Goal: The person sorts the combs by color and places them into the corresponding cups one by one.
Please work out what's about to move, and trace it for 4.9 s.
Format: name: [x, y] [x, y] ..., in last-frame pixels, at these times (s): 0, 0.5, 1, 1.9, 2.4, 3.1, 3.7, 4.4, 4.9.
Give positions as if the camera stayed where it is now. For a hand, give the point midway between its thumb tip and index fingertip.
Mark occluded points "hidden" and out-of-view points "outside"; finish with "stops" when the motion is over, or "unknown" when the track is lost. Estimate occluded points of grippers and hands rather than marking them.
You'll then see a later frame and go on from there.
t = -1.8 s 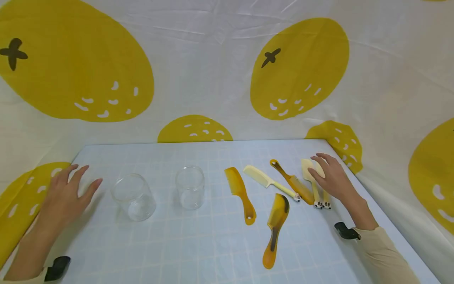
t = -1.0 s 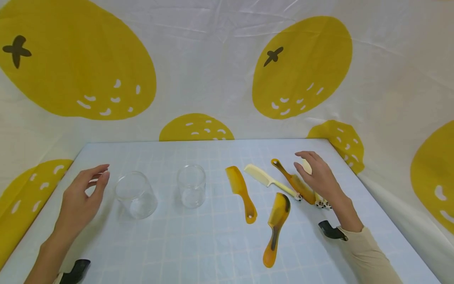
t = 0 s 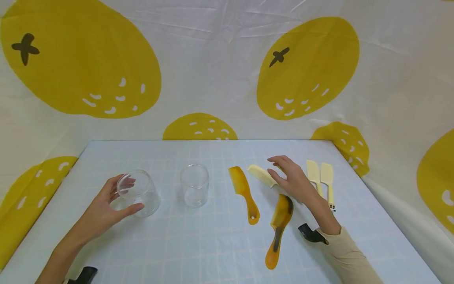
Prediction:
right hand: [269, 168] [256, 169] [250, 172] [245, 185] [243, 188] [244, 191] [246, 195] [242, 190] [238, 188]

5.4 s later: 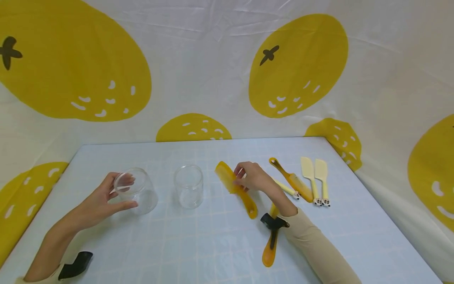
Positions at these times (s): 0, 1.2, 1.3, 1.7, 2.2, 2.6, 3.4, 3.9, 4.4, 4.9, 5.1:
plain amber comb: [237, 188] [226, 159] [223, 158] [206, 156] [180, 159] [165, 157] [149, 142] [139, 154] [137, 163] [136, 170] [137, 172]
right hand: [233, 181] [228, 154] [225, 153] [209, 150] [181, 153] [167, 152] [152, 142] [140, 154] [136, 160] [136, 166] [136, 169]

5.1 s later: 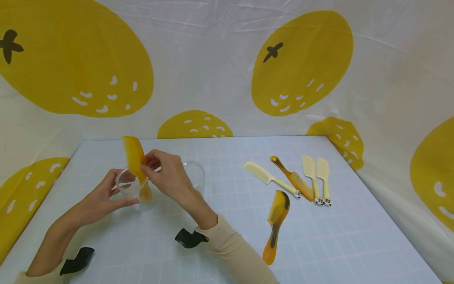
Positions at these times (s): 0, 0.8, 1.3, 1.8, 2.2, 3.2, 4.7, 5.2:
right hand: [138, 166] [144, 164] [152, 163] [170, 169] [187, 170] [231, 173] [277, 199] [283, 205]

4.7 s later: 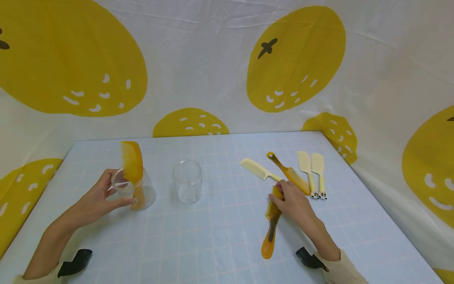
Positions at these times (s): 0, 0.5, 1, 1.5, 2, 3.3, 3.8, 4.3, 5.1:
amber comb with dark stripe: [273, 219] [274, 218] [273, 219] [278, 217] [276, 216] [237, 181] [220, 177] [198, 171] [164, 158]
right hand: [274, 194] [280, 201] [280, 202] [277, 202] [272, 199] [237, 169] [220, 166] [198, 160] [170, 146]

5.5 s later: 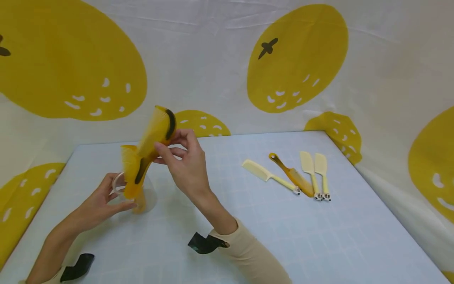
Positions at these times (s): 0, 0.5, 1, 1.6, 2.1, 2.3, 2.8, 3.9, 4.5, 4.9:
amber comb with dark stripe: [148, 151] [145, 147] [131, 162] [131, 174] stops
right hand: [158, 143] [150, 140] [134, 155] [131, 163] [130, 167] [131, 168] [138, 162] [172, 158] [196, 156] [213, 156]

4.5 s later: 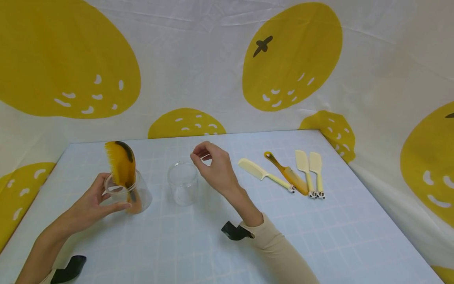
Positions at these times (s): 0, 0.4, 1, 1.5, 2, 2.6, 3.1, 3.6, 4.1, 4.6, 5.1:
right hand: [191, 155] [208, 155] [231, 156] [247, 157] [260, 156] [273, 157] [279, 162] [277, 166] [276, 167] [274, 168] [273, 169]

